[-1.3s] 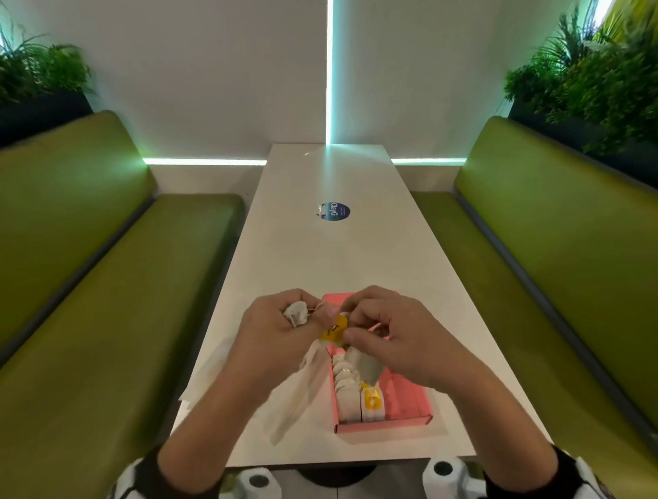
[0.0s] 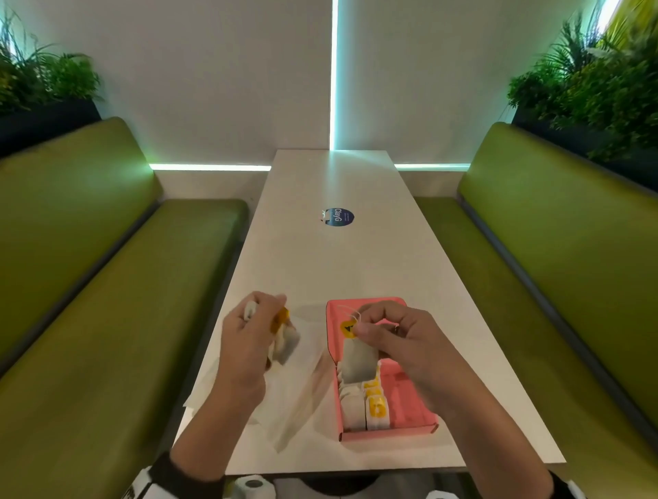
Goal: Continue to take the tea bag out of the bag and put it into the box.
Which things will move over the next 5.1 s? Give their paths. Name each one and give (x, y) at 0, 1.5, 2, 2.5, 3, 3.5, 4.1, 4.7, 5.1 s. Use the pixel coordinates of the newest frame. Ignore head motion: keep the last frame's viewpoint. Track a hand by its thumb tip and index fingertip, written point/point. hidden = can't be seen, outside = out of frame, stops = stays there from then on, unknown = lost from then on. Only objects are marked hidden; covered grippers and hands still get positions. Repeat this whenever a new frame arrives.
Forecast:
tea bag with yellow tag: (359, 355) (358, 338) (357, 325) (364, 327) (360, 317) (354, 321) (358, 317) (351, 327) (372, 347)
bunch of tea bags: (276, 331) (312, 354) (316, 343) (322, 355) (329, 365) (316, 353) (328, 360) (326, 359) (335, 387)
left hand: (284, 294)/(279, 320) (341, 321)/(348, 328) (346, 319)/(350, 323) (348, 344)/(349, 353) (361, 341)/(358, 362) (335, 325)/(340, 342) (363, 337)/(364, 338) (359, 341)/(362, 346) (358, 376)/(355, 361)
right hand: (351, 327)/(356, 333) (359, 321)/(356, 319) (351, 328)/(357, 322) (367, 320)/(369, 325) (364, 310)/(363, 312) (361, 318)/(361, 317) (366, 309)/(362, 308) (344, 343)/(349, 323) (372, 343)/(372, 335)

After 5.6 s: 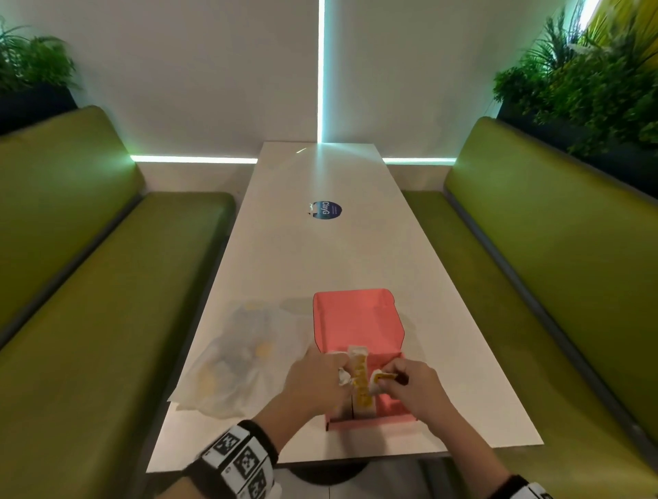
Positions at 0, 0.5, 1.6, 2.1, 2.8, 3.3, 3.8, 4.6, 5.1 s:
tea bag with yellow tag: (380, 380) (375, 402) (371, 405) (389, 377) (380, 404) (365, 406) (366, 407) (356, 398) (356, 405)
bunch of tea bags: (343, 379) (356, 387) (354, 383) (352, 388) (354, 389) (354, 388) (354, 388) (328, 379) (323, 356)
left hand: (356, 379)/(353, 370) (361, 389)/(360, 365) (357, 381)/(359, 365) (368, 413)/(353, 382) (357, 401)/(354, 374) (353, 392)/(353, 371) (356, 389)/(356, 369) (348, 375)/(340, 371) (346, 346)/(342, 353)
right hand: (375, 383)/(378, 381) (369, 405)/(376, 404) (366, 424)/(368, 415) (379, 379)/(378, 384) (370, 407)/(381, 413) (360, 405)/(373, 419) (363, 409)/(384, 416) (357, 396)/(360, 385) (332, 377)/(338, 366)

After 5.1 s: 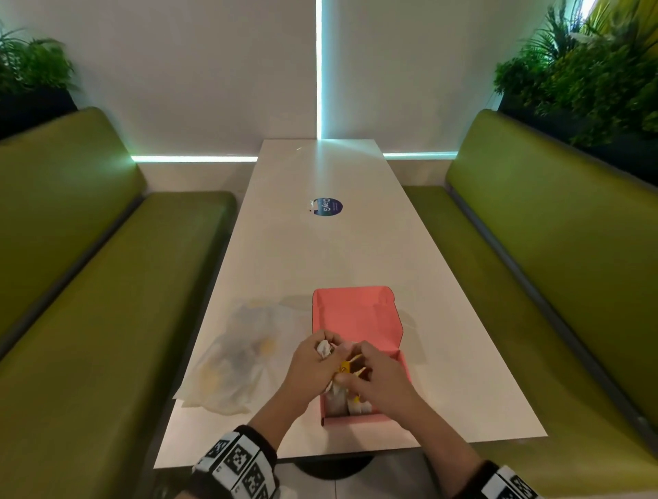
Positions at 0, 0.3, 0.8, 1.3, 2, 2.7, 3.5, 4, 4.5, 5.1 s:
tea bag with yellow tag: (343, 370) (354, 352) (355, 344) (359, 344) (362, 337) (372, 314) (369, 314) (368, 336) (379, 338) (373, 360)
bunch of tea bags: (326, 352) (302, 345) (313, 353) (307, 348) (325, 365) (303, 357) (319, 346) (341, 349) (320, 354) (309, 374)
left hand: (349, 342)/(344, 348) (315, 322)/(320, 330) (346, 346)/(346, 351) (335, 339)/(338, 341) (353, 364)/(352, 366) (342, 345)/(340, 333) (357, 338)/(347, 304) (373, 342)/(371, 350) (347, 353)/(339, 338) (326, 380)/(315, 355)
right hand: (335, 373)/(341, 361) (347, 358)/(353, 355) (351, 340)/(356, 336) (357, 343)/(359, 340) (362, 333)/(367, 323) (371, 317)/(383, 314) (366, 319)/(380, 320) (372, 334)/(367, 322) (384, 325)/(379, 330) (373, 358)/(373, 355)

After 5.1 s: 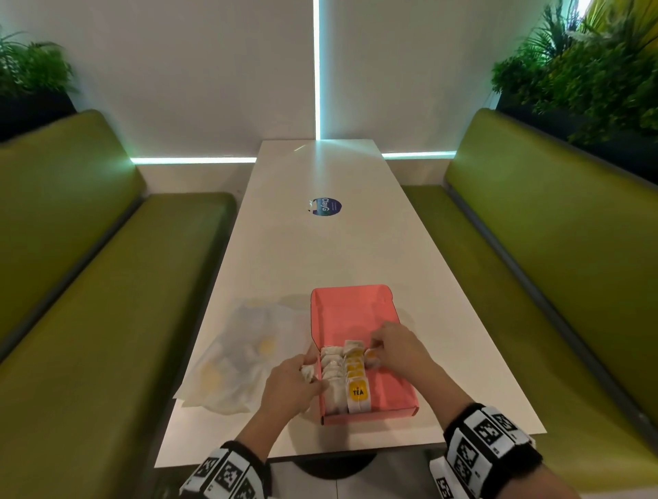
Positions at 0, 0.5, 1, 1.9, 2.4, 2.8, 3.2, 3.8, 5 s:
tea bag with yellow tag: hidden (321, 360) (342, 331) (344, 327) (354, 345) (348, 355) (338, 334) (328, 329) (332, 324)
bunch of tea bags: (308, 372) (306, 358) (290, 333) (297, 338) (293, 335) (315, 352) (305, 338) stops
left hand: (325, 378)/(314, 353) (314, 326)/(322, 320) (309, 332)/(309, 325) (316, 328)/(331, 330) (315, 326)/(320, 319) (348, 350)/(346, 347) (334, 329)/(332, 330) (324, 323)/(324, 325) (326, 320)/(326, 322)
right hand: (372, 356)/(372, 353) (344, 337)/(344, 330) (345, 337)/(346, 324) (363, 317)/(355, 319) (366, 332)/(360, 332) (352, 340)/(346, 338) (341, 353)/(344, 347) (369, 330)/(358, 327) (339, 340)/(339, 341)

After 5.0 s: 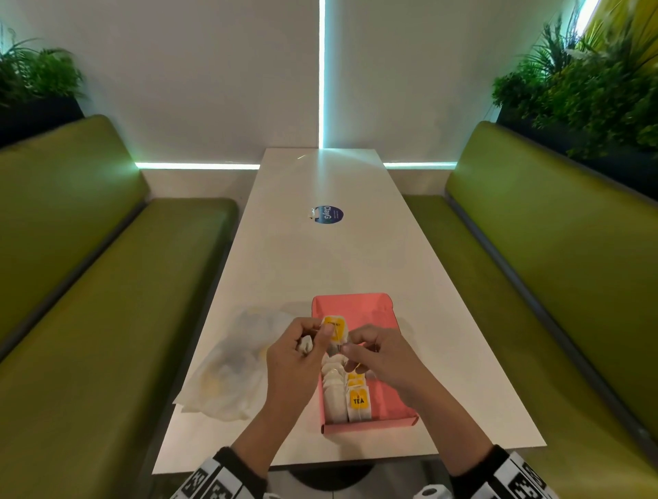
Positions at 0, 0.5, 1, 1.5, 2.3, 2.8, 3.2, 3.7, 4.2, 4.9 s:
tea bag with yellow tag: (334, 332) (328, 333) (351, 346) (365, 359) (376, 369) (374, 379) (377, 389) (372, 375) stops
bunch of tea bags: (305, 345) (302, 346) (320, 353) (337, 375) (318, 393) (317, 395) (317, 394) (316, 394) (316, 395) (320, 361)
left hand: (329, 328)/(328, 330) (323, 326)/(319, 331) (345, 339)/(343, 342) (367, 374)/(358, 363) (330, 396)/(324, 366) (331, 396)/(315, 367) (332, 389)/(316, 366) (329, 393)/(319, 365) (328, 391)/(318, 364) (300, 328)/(327, 317)
right hand: (340, 348)/(340, 349) (342, 359)/(336, 357) (352, 344)/(351, 317) (367, 356)/(361, 347) (381, 363)/(379, 349) (380, 375)/(378, 372) (382, 383)/(386, 383) (385, 364)/(384, 366) (379, 387)/(374, 380) (316, 386)/(327, 360)

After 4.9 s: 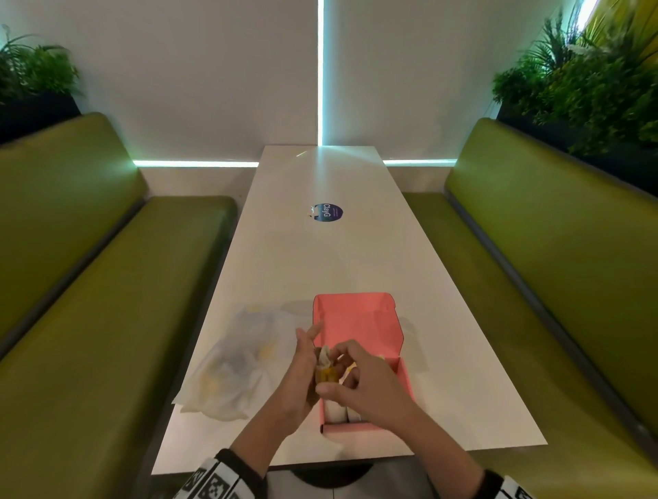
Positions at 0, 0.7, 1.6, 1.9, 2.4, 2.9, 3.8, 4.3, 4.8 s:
tea bag with yellow tag: (327, 370) (347, 353) (369, 313) (352, 335) (342, 356) (327, 344) (347, 335) (337, 339) (390, 369)
bunch of tea bags: (320, 360) (308, 365) (299, 351) (305, 356) (310, 357) (300, 350) (316, 361) (304, 350) hidden
left hand: (299, 328)/(327, 316) (304, 330)/(320, 353) (335, 341)/(329, 325) (334, 342)/(341, 329) (334, 343)/(342, 350) (319, 332)/(328, 336) (342, 343)/(347, 334) (326, 330)/(330, 326) (332, 385)/(322, 351)
right hand: (316, 386)/(327, 359) (352, 347)/(339, 335) (364, 324)/(369, 329) (350, 354)/(353, 355) (341, 360)/(355, 347) (336, 360)/(338, 370) (353, 344)/(347, 326) (350, 346)/(353, 330) (387, 371)/(394, 371)

